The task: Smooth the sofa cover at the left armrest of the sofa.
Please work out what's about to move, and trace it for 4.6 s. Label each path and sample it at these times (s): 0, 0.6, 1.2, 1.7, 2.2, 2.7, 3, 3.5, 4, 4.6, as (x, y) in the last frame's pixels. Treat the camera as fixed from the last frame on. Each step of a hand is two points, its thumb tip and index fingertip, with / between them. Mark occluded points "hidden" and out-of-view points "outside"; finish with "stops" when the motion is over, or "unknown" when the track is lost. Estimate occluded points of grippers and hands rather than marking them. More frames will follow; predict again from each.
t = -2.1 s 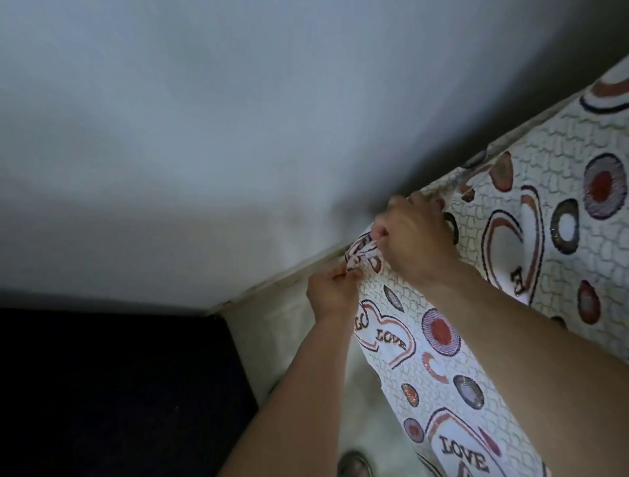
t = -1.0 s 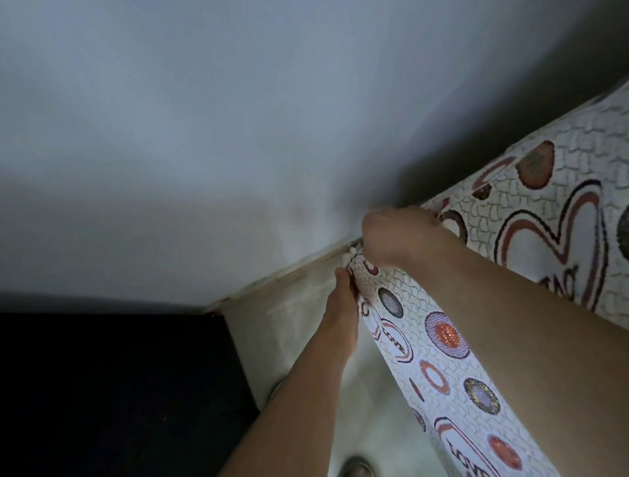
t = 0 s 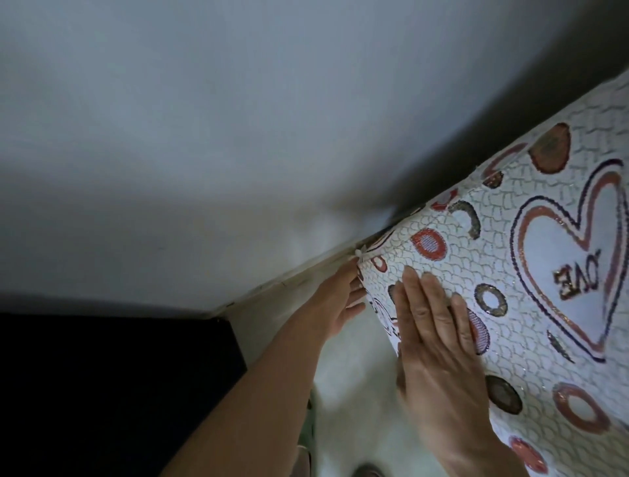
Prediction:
white sofa cover with LOVE hearts and dots: (526, 285) (589, 280) outside outside outside outside outside hidden hidden outside
left hand: (362, 263)/(376, 269) (397, 247)/(397, 239) (523, 341)/(452, 248) (554, 443)/(525, 353) outside outside outside outside unknown
right hand: (419, 347)/(409, 283) (446, 358)/(436, 284) outside/(521, 391) outside outside outside outside outside outside outside

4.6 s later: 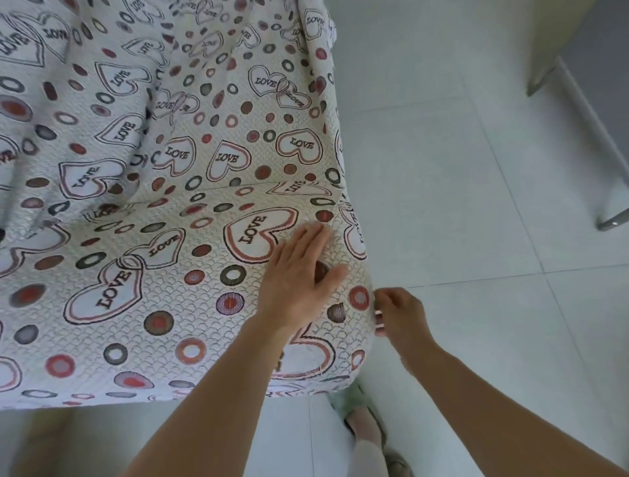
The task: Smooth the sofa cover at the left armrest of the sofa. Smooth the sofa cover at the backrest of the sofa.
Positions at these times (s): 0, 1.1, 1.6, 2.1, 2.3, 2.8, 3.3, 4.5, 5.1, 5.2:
white sofa cover with LOVE hearts and dots: (177, 187) (169, 138) (161, 110) (135, 84) (123, 97) (56, 88) outside outside outside outside
left hand: (345, 261)/(327, 221) (277, 195)/(269, 216) (278, 188)/(278, 195) (233, 168)/(230, 177) (186, 160)/(182, 162) (18, 133)/(15, 147) outside outside outside outside
right hand: (377, 303)/(367, 303) (305, 196)/(316, 207) (304, 159)/(305, 167) (240, 128)/(238, 139) (210, 126)/(217, 136) (77, 65)/(79, 71) (2, 16)/outside outside outside outside

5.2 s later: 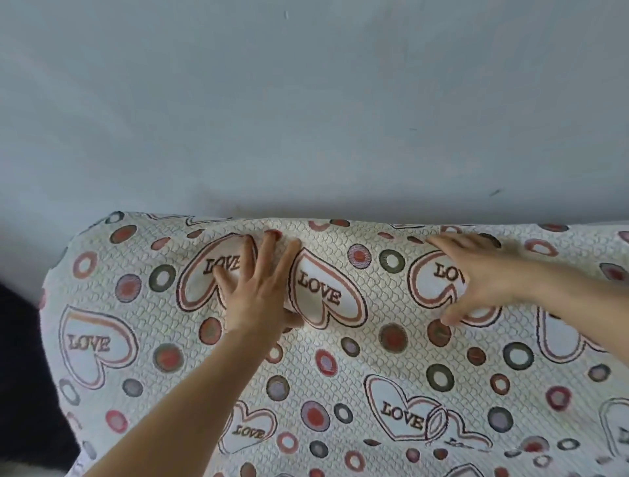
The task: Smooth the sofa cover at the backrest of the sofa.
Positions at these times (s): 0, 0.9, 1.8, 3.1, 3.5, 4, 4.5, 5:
white sofa cover with LOVE hearts and dots: (354, 354) (321, 344) (389, 376) (586, 393) (592, 366) (586, 366) (571, 355) (577, 357)
left hand: (306, 316)/(292, 232) (301, 320)/(296, 226) (327, 329)/(302, 223) (603, 352)/(599, 247) (578, 335)/(580, 239) (582, 335)/(589, 241) (579, 340)/(589, 238) (574, 330)/(581, 238)
right hand: (437, 324)/(429, 232) (344, 218)/(345, 217) (452, 318)/(458, 244) (603, 331)/(576, 240) outside (621, 244)/(608, 230) outside/(612, 181) (619, 246)/(608, 220)

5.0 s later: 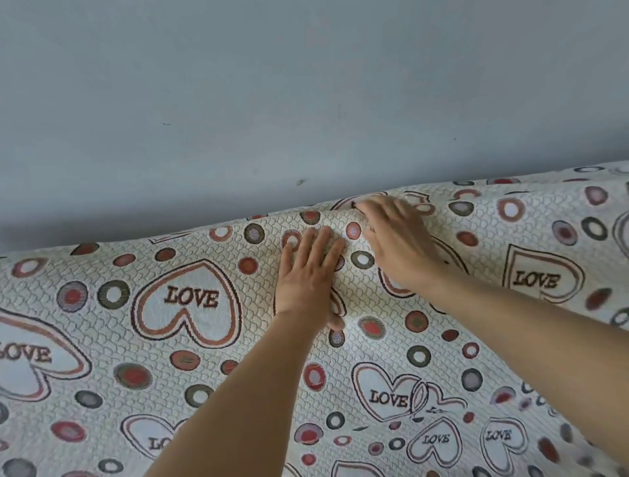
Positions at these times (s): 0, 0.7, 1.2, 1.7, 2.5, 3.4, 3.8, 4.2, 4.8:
white sofa cover with LOVE hearts and dots: (329, 349) (376, 343) (463, 324) (513, 329) (552, 321) (596, 307) (561, 312) (589, 303) (627, 303)
left hand: (342, 319)/(338, 229) (359, 334)/(344, 230) (465, 302)/(453, 210) (468, 305)/(450, 213) (559, 293)/(564, 202) (566, 296)/(558, 197) (568, 297)/(558, 196) (568, 294)/(551, 198) (582, 294)/(556, 197)
right hand: (372, 233)/(362, 208) (450, 304)/(438, 213) (461, 281)/(449, 203) (600, 302)/(548, 274) (571, 279)/(553, 191) outside (608, 153)/(584, 151) (593, 204)/(584, 175) outside

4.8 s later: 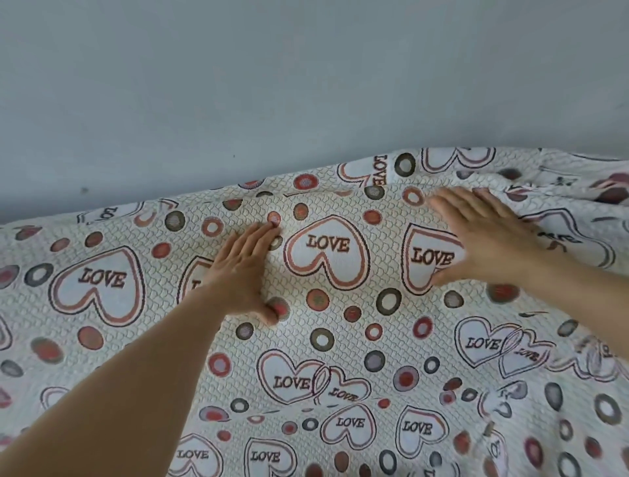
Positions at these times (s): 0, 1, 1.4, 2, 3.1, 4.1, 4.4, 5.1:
white sofa cover with LOVE hearts and dots: (305, 334) (445, 331) (467, 324) (571, 325) outside outside outside outside
left hand: (283, 322)/(276, 221) (453, 298)/(424, 203) (464, 300)/(427, 202) outside/(567, 181) (606, 218)/(546, 187) (626, 200)/(616, 193) outside outside
right hand: (422, 283)/(434, 188) (443, 280)/(431, 193) (571, 273)/(552, 182) (602, 245)/(552, 170) (604, 201)/(554, 183) (593, 170)/(602, 168) (580, 159)/(582, 160) (565, 176)/(556, 184)

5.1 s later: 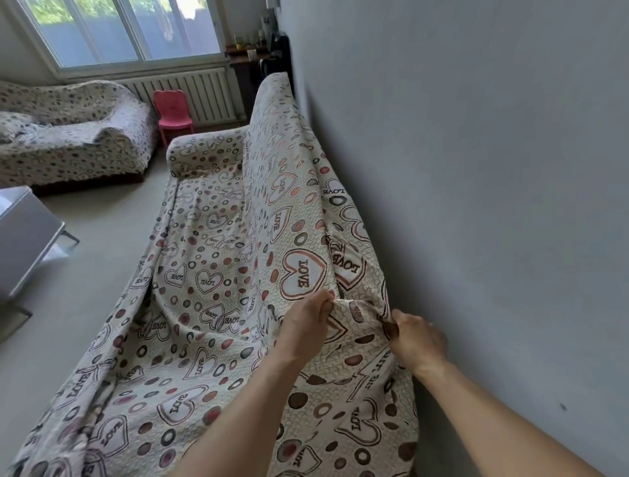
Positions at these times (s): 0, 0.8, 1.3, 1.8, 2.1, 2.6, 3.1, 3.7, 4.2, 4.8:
white sofa cover with LOVE hearts and dots: (246, 300) (240, 304) (239, 306) (240, 304) (241, 300) (245, 300) (241, 316) (244, 321) stops
left hand: (327, 299)/(330, 309) (330, 315)/(329, 317) (344, 316)/(351, 331) (344, 325)/(342, 343) (350, 325)/(344, 343) (348, 327)/(342, 344) (336, 359)/(332, 344) (331, 385)/(339, 377) (333, 429)/(340, 410) (340, 406)/(342, 396)
right hand: (394, 325)/(385, 320) (361, 324)/(360, 311) (381, 331)/(388, 342) (374, 311)/(378, 313) (367, 287)/(373, 309) (395, 306)/(394, 323) (376, 338)/(383, 350) (385, 354)/(383, 357) (381, 374)/(381, 374) (390, 367)/(389, 373)

